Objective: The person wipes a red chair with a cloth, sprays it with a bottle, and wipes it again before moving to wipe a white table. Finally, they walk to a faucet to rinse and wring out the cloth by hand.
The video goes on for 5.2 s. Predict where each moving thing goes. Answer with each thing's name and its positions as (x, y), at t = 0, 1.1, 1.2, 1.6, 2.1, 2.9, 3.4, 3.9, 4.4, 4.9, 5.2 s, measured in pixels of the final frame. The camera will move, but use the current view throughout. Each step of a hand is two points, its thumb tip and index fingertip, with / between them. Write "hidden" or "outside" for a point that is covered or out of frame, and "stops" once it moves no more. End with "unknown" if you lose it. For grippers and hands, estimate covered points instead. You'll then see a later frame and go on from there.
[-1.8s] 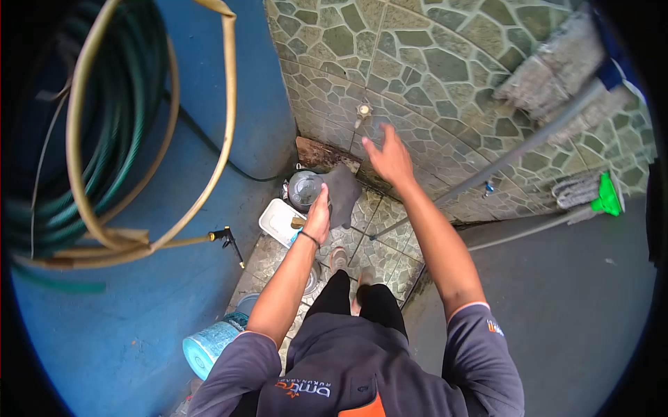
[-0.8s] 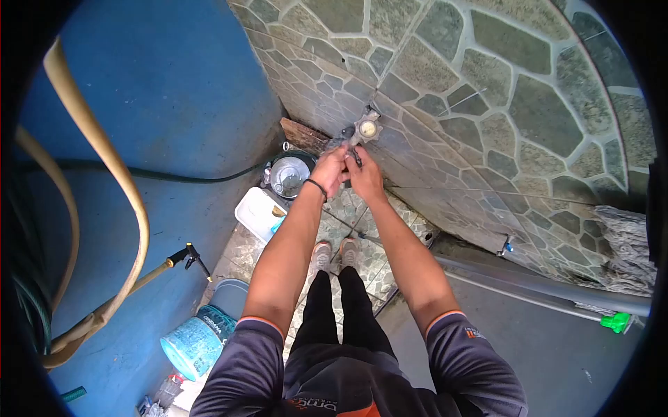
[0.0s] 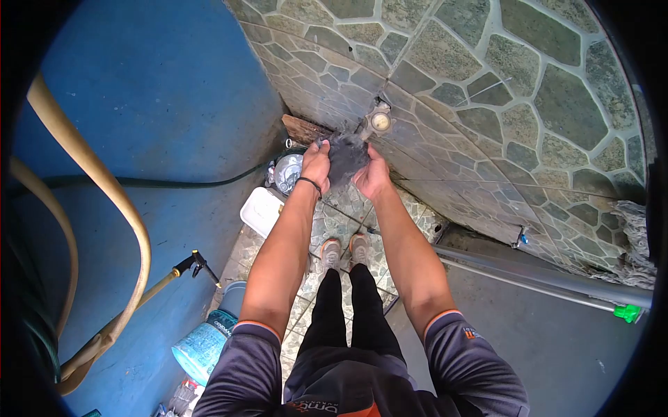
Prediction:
dark gray cloth: (347, 158) (340, 153) (337, 155) (348, 159) (344, 155) (331, 160) (352, 181) (351, 168) (311, 165) (280, 132) (276, 120)
left hand: (325, 139)/(332, 138) (319, 138)/(317, 129) (324, 139)/(321, 133) (324, 150)/(318, 138) (303, 146)/(300, 136) (316, 148)/(332, 163) (293, 151)/(296, 152) (366, 139)/(353, 107) (307, 100)/(312, 100) (267, 83)/(268, 104) (261, 61)/(267, 85)
right hand: (366, 141)/(354, 142) (358, 154)/(357, 152) (356, 156)/(358, 154) (366, 157)/(369, 153) (382, 153)/(387, 149) (337, 163)/(336, 154) (383, 175)/(389, 164) (348, 131)/(352, 115) (296, 199)/(289, 165) (278, 142)/(293, 141) (283, 133)/(289, 120)

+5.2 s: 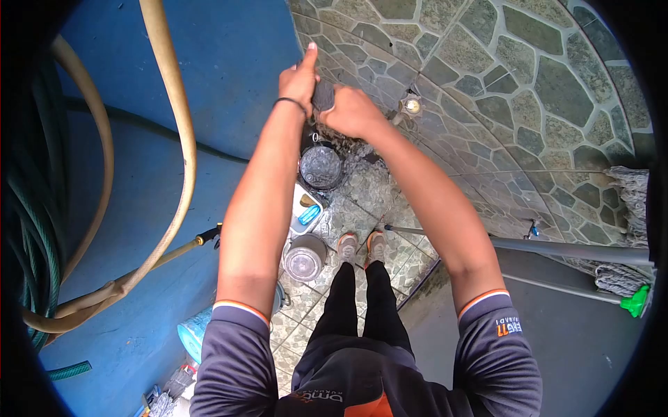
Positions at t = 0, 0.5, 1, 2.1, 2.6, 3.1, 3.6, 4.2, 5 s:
dark gray cloth: (324, 97) (331, 100) (333, 114) (385, 127) (373, 145) (385, 143) (378, 148) (395, 119) (356, 85)
left hand: (315, 46)/(317, 68) (345, 47)/(334, 70) (316, 74)/(314, 92) (395, 128)/(390, 125) (370, 156)/(357, 142) (382, 155)/(380, 149) (376, 126)/(370, 120) (378, 111)/(409, 87) (344, 105)/(344, 99)
right hand: (329, 108)/(334, 99) (315, 128)/(322, 123) (331, 123)/(340, 117) (385, 125)/(377, 124) (383, 108)/(377, 126) (410, 120)/(404, 124) (389, 142)/(387, 135) (390, 124)/(375, 127) (364, 88)/(370, 79)

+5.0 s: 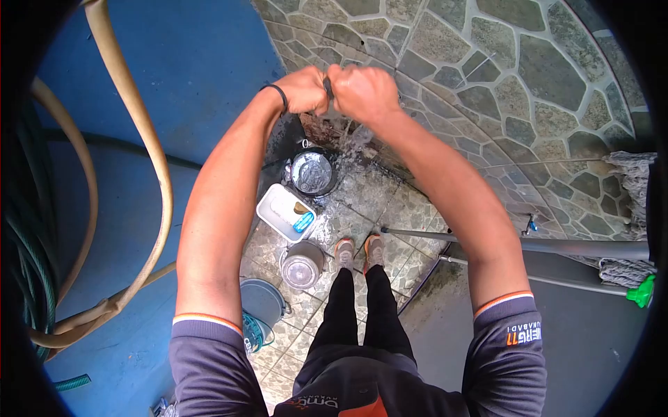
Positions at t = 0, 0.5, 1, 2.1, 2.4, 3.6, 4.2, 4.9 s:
dark gray cloth: (329, 89) (346, 96) (330, 84) (362, 141) (367, 138) (365, 145) (355, 131) (369, 128)
left hand: (318, 110)/(318, 104) (322, 86)/(341, 62) (324, 67)/(324, 61) (363, 139)/(360, 129) (362, 122)/(357, 116) (370, 144)/(371, 131) (367, 124)/(360, 129) (372, 141)/(363, 122)
right hand: (337, 91)/(343, 80) (322, 109)/(329, 113) (347, 75)/(354, 79) (359, 152)/(365, 138) (371, 138)/(370, 128) (378, 131)/(375, 129) (379, 136)/(377, 128) (377, 113)/(400, 99)

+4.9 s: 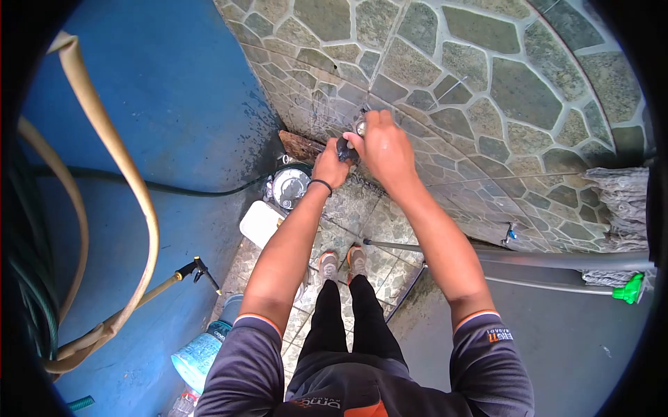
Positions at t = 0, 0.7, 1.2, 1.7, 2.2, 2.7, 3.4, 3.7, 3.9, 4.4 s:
dark gray cloth: (344, 149) (243, 223) (215, 280) (211, 286) (208, 247) (189, 271) (200, 276) (208, 256) (211, 253) (214, 265)
left hand: (348, 161)/(339, 143) (249, 236)/(230, 204) (182, 271)/(180, 261) (191, 259)/(194, 256) (189, 225)/(198, 236) (154, 257)/(163, 243) (164, 245)/(175, 266) (175, 240)/(190, 243) (183, 238)/(197, 241) (192, 253)/(202, 252)
right hand: (350, 138)/(373, 123) (245, 271)/(233, 178) (211, 293)/(208, 281) (205, 298)/(215, 298) (212, 260)/(216, 254) (189, 286)/(197, 283) (209, 294)/(223, 275) (210, 270)/(218, 259) (205, 263)/(216, 259) (214, 276)/(217, 270)

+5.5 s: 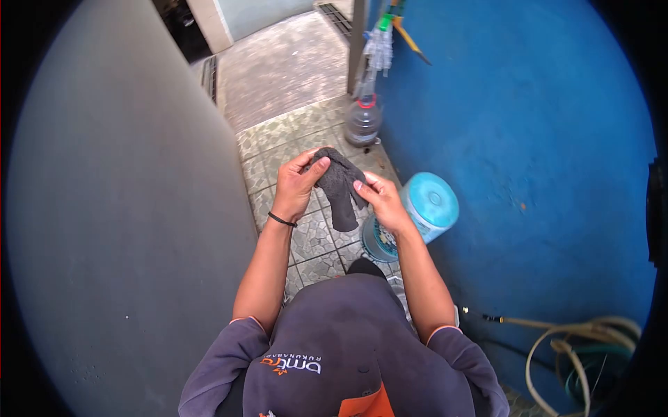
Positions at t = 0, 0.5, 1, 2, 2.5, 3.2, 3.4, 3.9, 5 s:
dark gray cloth: (339, 186) (282, 58) (287, 25) (309, 6) outside outside outside outside outside
left hand: (326, 160)/(331, 151) (254, 53)/(265, 53) (273, 32)/(273, 28) (293, 2)/(292, 3) outside outside outside outside outside
right hand: (355, 182)/(347, 179) (301, 42)/(304, 39) (290, 18)/(289, 15) (329, 2)/(331, 3) outside outside outside outside outside

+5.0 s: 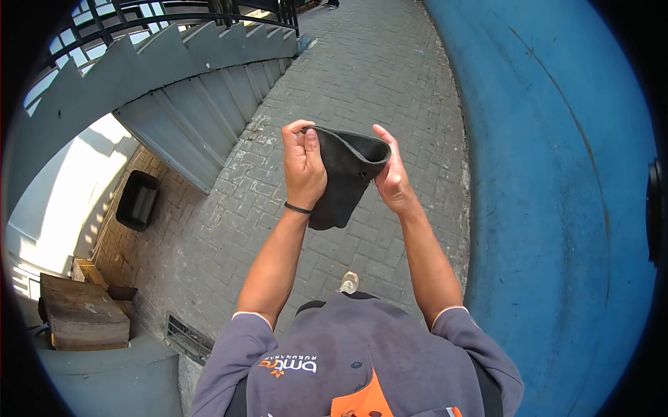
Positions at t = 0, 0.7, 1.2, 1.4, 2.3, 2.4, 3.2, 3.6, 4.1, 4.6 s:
dark gray cloth: (342, 175) (331, 42) (343, 16) (345, 3) outside outside outside outside outside outside
left hand: (313, 132)/(312, 127) (321, 37)/(325, 37) (333, 10)/(333, 9) outside outside outside outside outside outside outside
right hand: (374, 162)/(366, 138) (340, 35)/(340, 37) (351, 14)/(351, 13) (355, 1)/(354, 1) outside outside outside outside outside outside

